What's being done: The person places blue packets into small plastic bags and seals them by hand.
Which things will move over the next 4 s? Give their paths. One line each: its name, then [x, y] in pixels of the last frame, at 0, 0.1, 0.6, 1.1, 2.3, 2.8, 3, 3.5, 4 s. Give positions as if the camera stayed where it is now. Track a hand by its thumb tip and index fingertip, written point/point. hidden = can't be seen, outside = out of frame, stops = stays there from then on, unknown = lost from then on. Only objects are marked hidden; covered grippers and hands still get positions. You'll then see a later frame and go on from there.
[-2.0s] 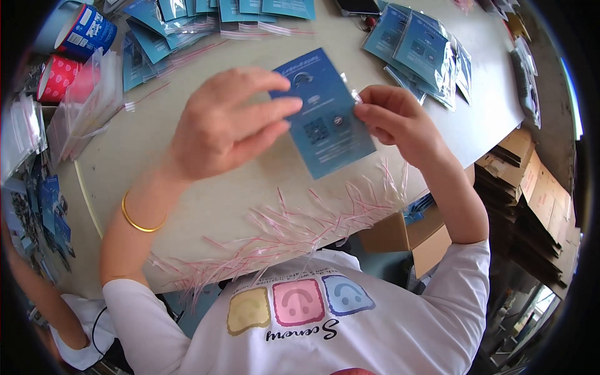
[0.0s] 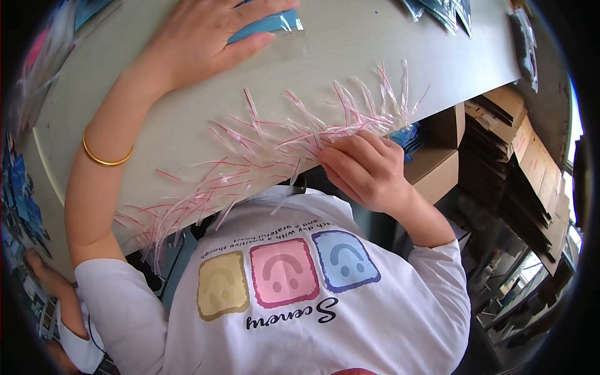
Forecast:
blue packet in clear bag: [262, 9] [263, 10] [255, 6] [248, 3] [275, 9] [279, 11] [280, 12] [272, 11] [261, 1]
left hand: [264, 44]/[290, 2] [266, 43]/[292, 2] [266, 40]/outside [228, 72]/[234, 54] [212, 100]/[256, 48] [214, 102]/[254, 46] [215, 102]/[255, 47] [212, 101]/[254, 49] [210, 96]/[250, 46]
right hand: [332, 161]/[326, 154] [339, 174]/[331, 162] [311, 68]/[306, 51] [308, 62]/[298, 29] [310, 46]/[317, 42] [313, 48]/[319, 45] [317, 46]/[323, 44] [320, 43]/[353, 45] [332, 9]/[349, 16]

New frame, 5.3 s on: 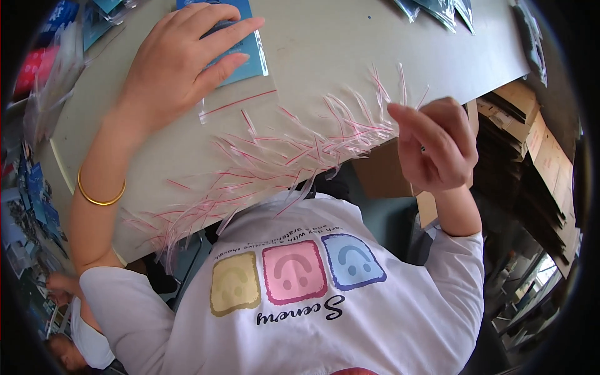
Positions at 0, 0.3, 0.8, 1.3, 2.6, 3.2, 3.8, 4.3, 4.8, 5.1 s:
blue packet in clear bag: [223, 37] [228, 32] [228, 24] [242, 35] [234, 26] [225, 29] [231, 29] [237, 27] [236, 30] [234, 32]
thin red and clear peel strip: [240, 101] [248, 99] [237, 121] [263, 191] hidden hidden hidden hidden hidden hidden
left hand: [227, 57]/[246, 25] [241, 69]/[258, 23] [246, 64]/[253, 11] [247, 57]/[254, 2] [230, 80]/[231, 53] [215, 94]/[208, 88] [212, 112]/[232, 75] [214, 117]/[237, 71] [208, 118]/[236, 66] [206, 121]/[233, 60]
right hand: [391, 129]/[381, 111] [287, 98]/[284, 81] [291, 133]/[299, 115] [299, 186]/[292, 181] [296, 82]/[281, 68] [296, 72]/[282, 57] [285, 55]/[297, 51] [288, 53]/[300, 50] [300, 61]/[299, 51] [304, 74]/[296, 60]

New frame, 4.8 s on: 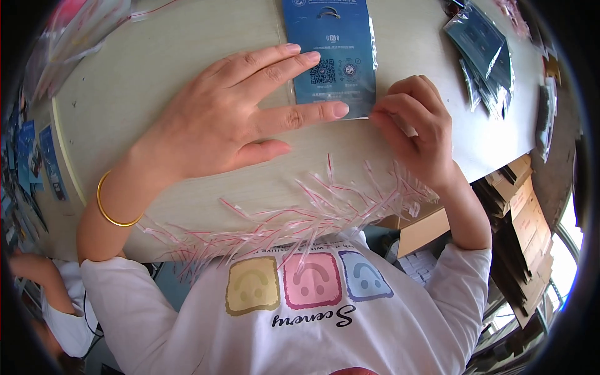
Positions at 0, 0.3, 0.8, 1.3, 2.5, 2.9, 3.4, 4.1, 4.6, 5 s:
blue packet in clear bag: [332, 56] [334, 59] [333, 61] [329, 57] [331, 54] [329, 55] [327, 55] [332, 56] [341, 58] [432, 74]
left hand: [268, 140]/[331, 105] [264, 142]/[332, 98] [271, 144]/[327, 93] [281, 132]/[287, 124] [264, 138]/[326, 109] [267, 144]/[326, 106] [269, 145]/[325, 104] [267, 140]/[322, 102] [261, 127]/[318, 96] [334, 106]/[325, 76]
right hand: [379, 114]/[383, 107] [379, 130]/[383, 119] [378, 134]/[364, 116] [374, 124]/[369, 107] [374, 113]/[378, 109] [377, 114]/[381, 110] [374, 116]/[379, 114] [390, 91]/[425, 107] [376, 61]/[380, 61] [439, 88]/[416, 86]

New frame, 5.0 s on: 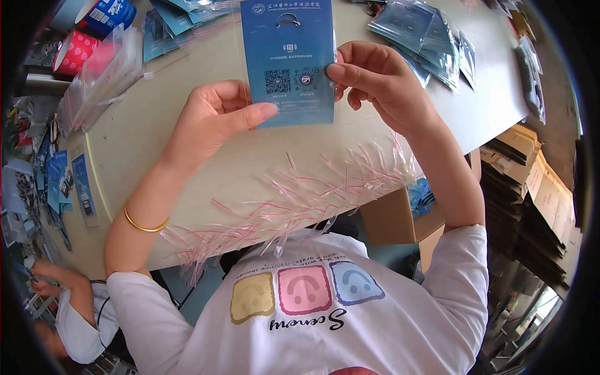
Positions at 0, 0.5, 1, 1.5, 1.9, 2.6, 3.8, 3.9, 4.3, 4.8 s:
blue packet in clear bag: [289, 60] [342, 64] [401, 28] stops
blue packet in clear bag: hidden outside [296, 12] [296, 55] [299, 58] [305, 61] [347, 61] [339, 57] [328, 51] [327, 47]
thin red and clear peel strip: hidden hidden [298, 57] [305, 113] [307, 109] [355, 185] hidden hidden hidden hidden
left hand: [267, 110]/[266, 96] [317, 112]/[311, 122] [294, 43]/[310, 17] [307, 100]/[323, 65] [306, 93]/[322, 62] [306, 97]/[324, 65] [310, 115]/[331, 82] [303, 130]/[316, 102] [303, 130]/[317, 101] [308, 111]/[321, 102]
right hand: [334, 70]/[331, 80] [385, 96]/[375, 104] [447, 55]/[445, 48] [341, 100]/[339, 90] [342, 101]/[342, 96] [373, 179]/[366, 169] [382, 128]/[390, 114] [356, 130]/[364, 120] [357, 117]/[358, 111] [357, 119]/[355, 110]

